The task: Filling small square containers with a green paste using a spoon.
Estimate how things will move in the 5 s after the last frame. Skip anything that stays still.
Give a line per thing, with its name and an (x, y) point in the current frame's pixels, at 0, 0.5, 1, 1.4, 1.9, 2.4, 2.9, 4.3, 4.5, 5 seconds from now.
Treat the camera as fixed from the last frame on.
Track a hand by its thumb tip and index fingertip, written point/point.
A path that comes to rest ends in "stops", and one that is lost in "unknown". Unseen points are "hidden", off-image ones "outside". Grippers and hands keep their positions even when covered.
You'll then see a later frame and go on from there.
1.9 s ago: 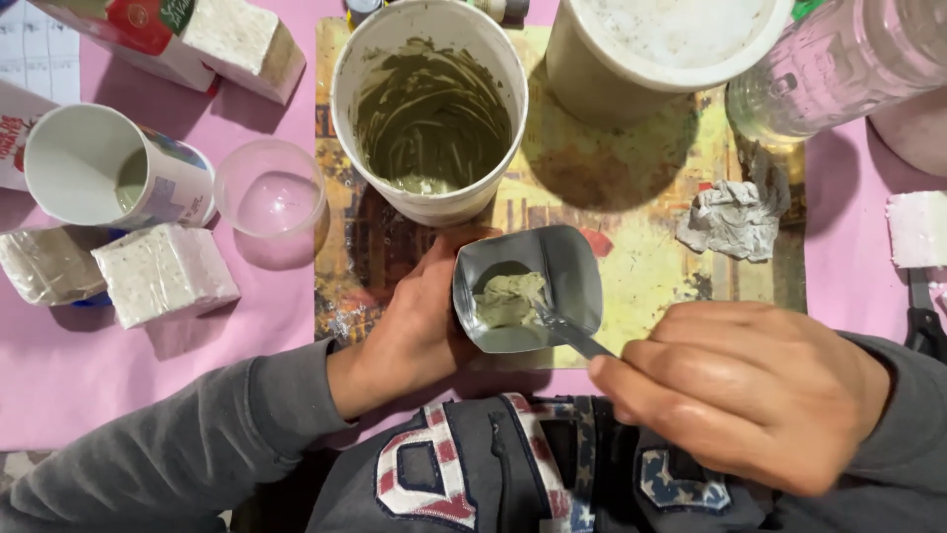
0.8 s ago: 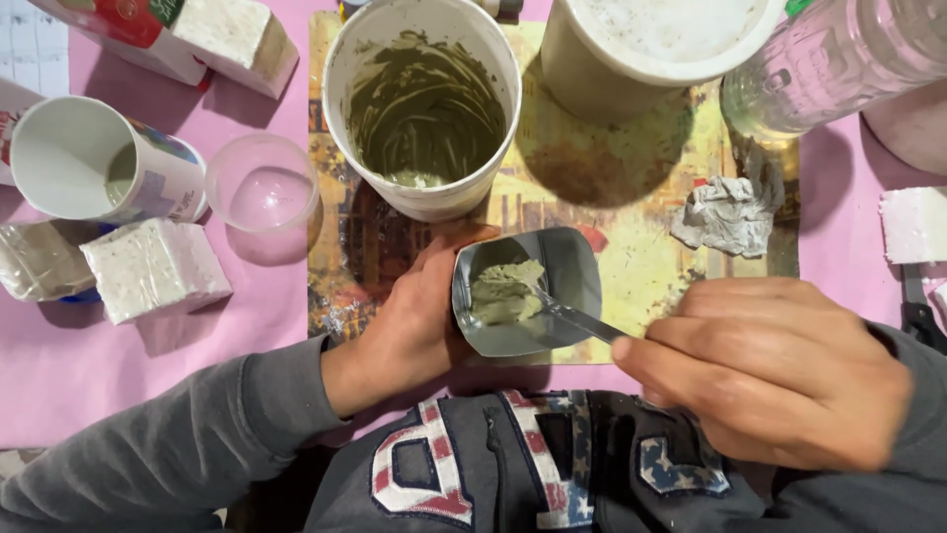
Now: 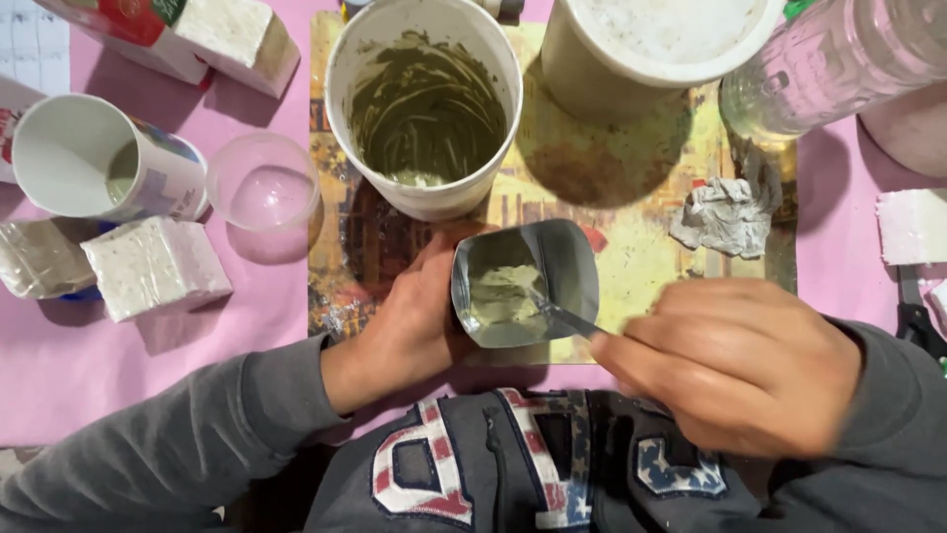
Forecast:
right hand: (639, 369)/(607, 338) (634, 365)/(611, 336) (652, 360)/(611, 335) (648, 358)/(616, 334) (647, 353)/(611, 330) (652, 350)/(607, 330) (652, 340)/(616, 322) stops

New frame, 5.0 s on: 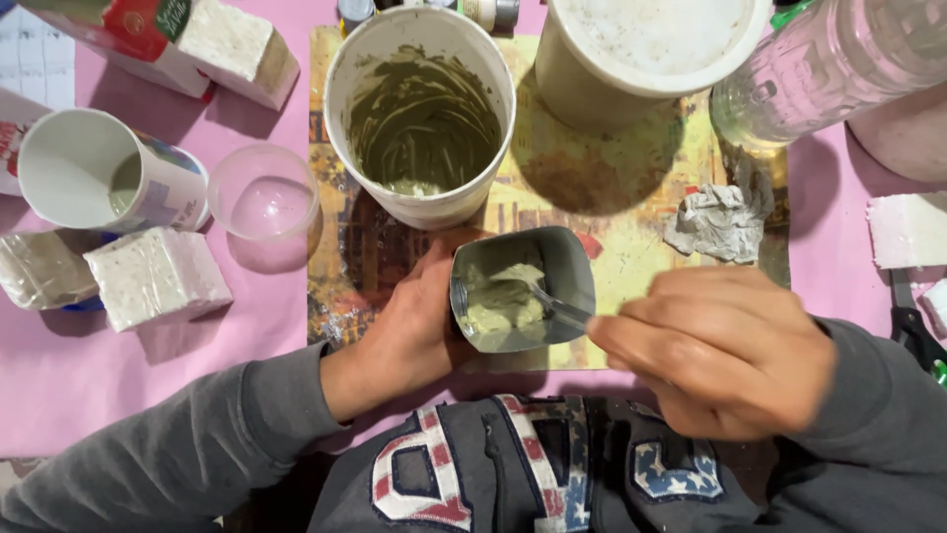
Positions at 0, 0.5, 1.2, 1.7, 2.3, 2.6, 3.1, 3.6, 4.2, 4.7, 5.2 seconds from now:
square cut-off carton with silver lining: (521, 289) (519, 293) (534, 323) (529, 322) (531, 313) (531, 313) (540, 316) (525, 293) (533, 319) (535, 332) (533, 335)
metal spoon: (559, 308) (571, 317) (586, 341) (585, 341) (580, 335) (581, 333) (590, 330) (578, 322) (579, 335) (582, 344) (582, 344)
left hand: (495, 331)/(498, 254) (508, 340)/(509, 249) (514, 363)/(497, 251) (512, 360)/(500, 254) (507, 354)/(498, 249) (517, 368)/(506, 250) (513, 395)/(490, 227) (534, 353)/(495, 234) (515, 361)/(505, 252) (515, 363)/(511, 259) (515, 362)/(510, 261)
right hand: (646, 339)/(613, 320) (674, 359)/(656, 335) (680, 406)/(677, 373) (674, 393)/(673, 366) (671, 396)/(672, 366) (668, 386)/(669, 354) (687, 393)/(681, 361) (655, 376)/(660, 346) (666, 403)/(666, 375) (668, 404)/(666, 376) (676, 407)/(669, 377)

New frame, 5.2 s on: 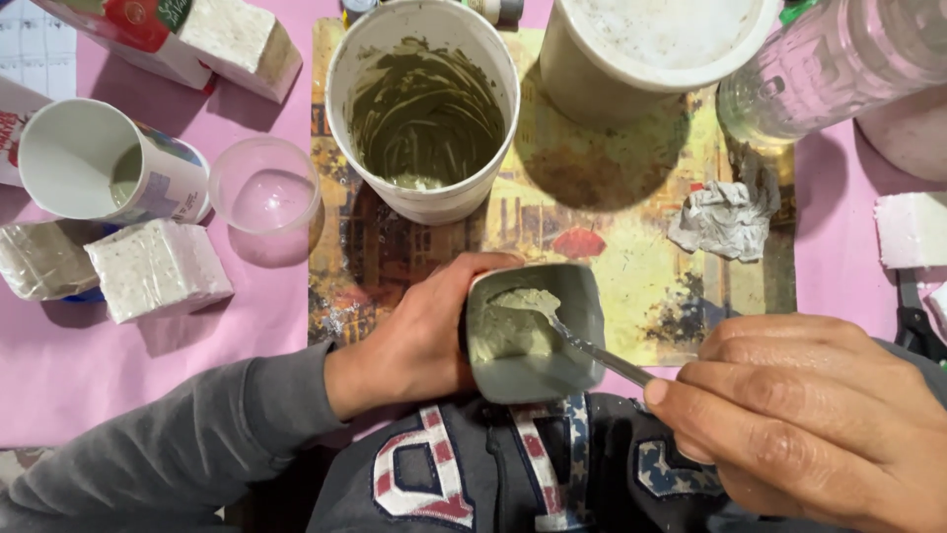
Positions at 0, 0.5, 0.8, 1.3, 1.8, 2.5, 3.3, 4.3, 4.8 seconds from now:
square cut-off carton with silver lining: (534, 333) (533, 320) (536, 323) (534, 317) (545, 314) (540, 300) (537, 328) (539, 314) (536, 310)
metal spoon: (582, 346) (579, 339) (580, 340) (589, 333) (584, 336) (597, 330) (596, 344) stops
left hand: (516, 361)/(512, 258) (516, 365)/(515, 262) (516, 363)/(514, 260) (509, 363)/(502, 237) (523, 377)/(499, 226) (529, 356)/(495, 235) (522, 358)/(511, 255) (519, 362)/(519, 260) (517, 361)/(512, 254)
right hand: (677, 412)/(670, 383) (669, 409)/(667, 374) (671, 407)/(670, 379) (678, 397)/(676, 363) (668, 394)/(667, 367) (685, 394)/(690, 369) (679, 400)/(683, 376) (679, 408)/(684, 378) (685, 412)/(684, 379)

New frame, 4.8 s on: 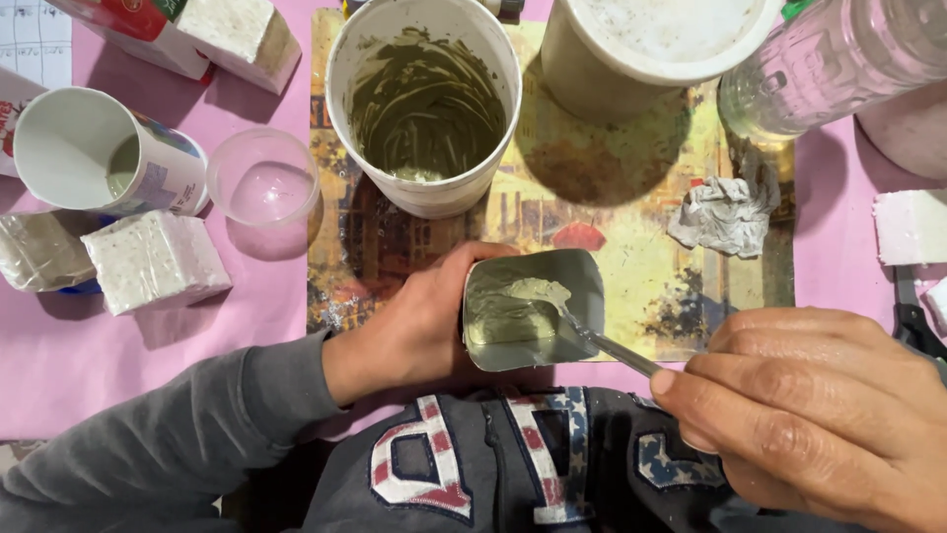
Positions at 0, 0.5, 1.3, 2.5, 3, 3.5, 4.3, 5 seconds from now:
metal spoon: (590, 336) (592, 339) (592, 342) (590, 337) (595, 345) (598, 342) (564, 332) (571, 339)
left hand: (514, 360)/(510, 254) (511, 360)/(510, 259) (510, 358)/(509, 259) (511, 357)/(509, 256) (508, 352)/(508, 258) (505, 353)/(506, 249) (508, 356)/(493, 230) (495, 340)/(492, 237)
right hand: (678, 408)/(676, 374) (674, 414)/(676, 375) (675, 407)/(677, 375) (681, 409)/(678, 374) (675, 407)/(677, 374) (679, 404)/(684, 375) (625, 387)/(628, 364) (650, 411)/(643, 373)

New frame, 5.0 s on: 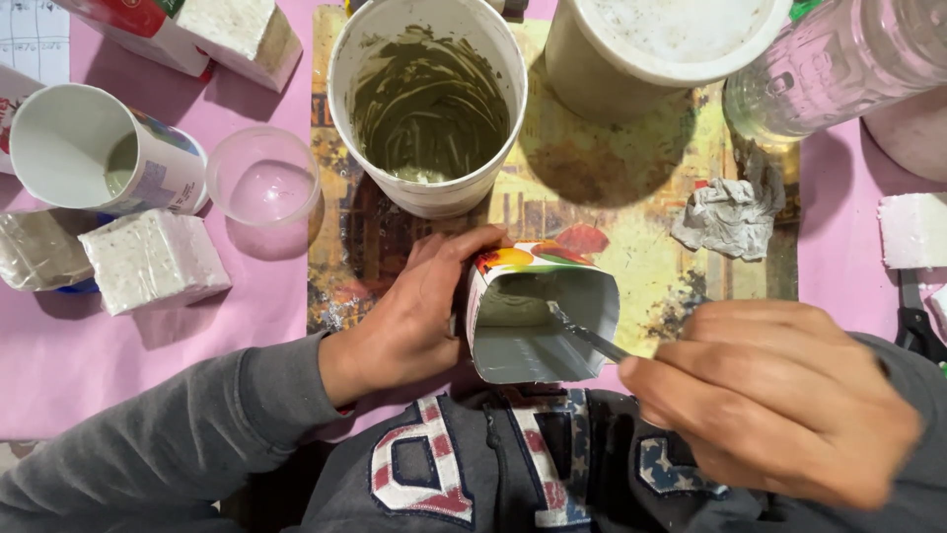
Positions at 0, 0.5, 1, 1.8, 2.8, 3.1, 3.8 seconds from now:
square cut-off carton with silver lining: (542, 314) (532, 294) (534, 311) (541, 329) (531, 298) (532, 303) (536, 319)
metal spoon: (576, 330) (623, 353) (600, 340) (605, 349) (602, 329) (608, 340) (595, 350)
left hand: (497, 333)/(495, 230) (502, 343)/(502, 236) (507, 353)/(510, 254) (504, 352)/(511, 256) (529, 396)/(465, 222) (526, 376)/(492, 238) (517, 362)/(503, 244)
right hand: (655, 404)/(649, 364) (743, 418)/(739, 402) (693, 410)/(696, 384) (696, 403)/(693, 376) (685, 382)/(687, 358) (682, 403)/(692, 373) (680, 419)/(686, 394)

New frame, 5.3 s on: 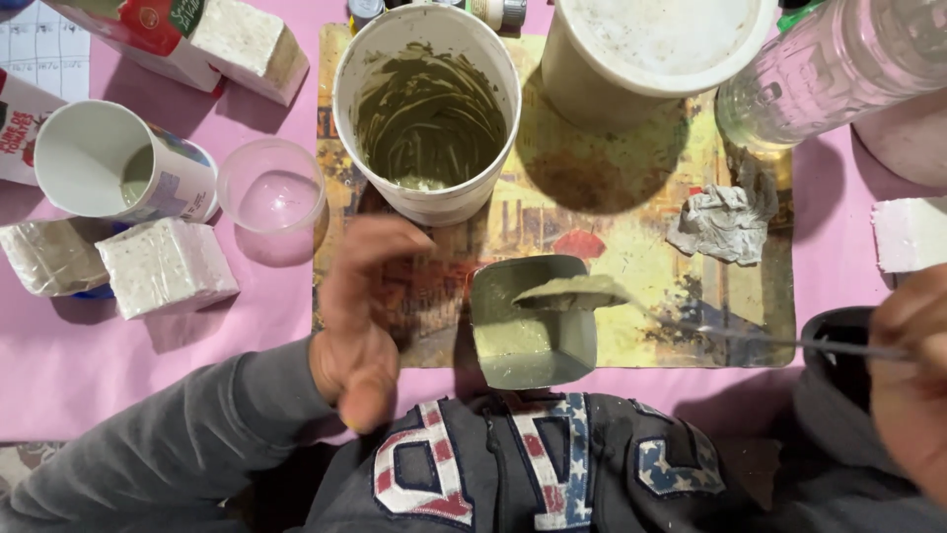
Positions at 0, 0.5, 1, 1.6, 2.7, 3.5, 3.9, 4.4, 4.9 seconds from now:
metal spoon: (695, 326) (752, 187) (738, 236) (721, 298) (600, 329) (583, 413) (593, 435) (662, 309) (580, 388)
tall white tub of green paste: (426, 114) (426, 145) (546, 258) (577, 289) (559, 268) (582, 308) (575, 293) (610, 312) (598, 304)
left hand: (366, 422)/(397, 237) (481, 246)/(328, 93) (497, 223)/(368, 217) (542, 245)/(400, 273) (551, 228)/(363, 267) (566, 252)/(367, 274) (532, 256)/(372, 252) (570, 276)/(418, 279) (554, 278)/(389, 276)
right hand: (871, 400)/(880, 385) outside/(919, 292) outside/(935, 307) (759, 344)/(811, 323) (680, 348)/(650, 305) (770, 475)/(731, 443) outside (770, 475)/(736, 413) (730, 453)/(703, 438)

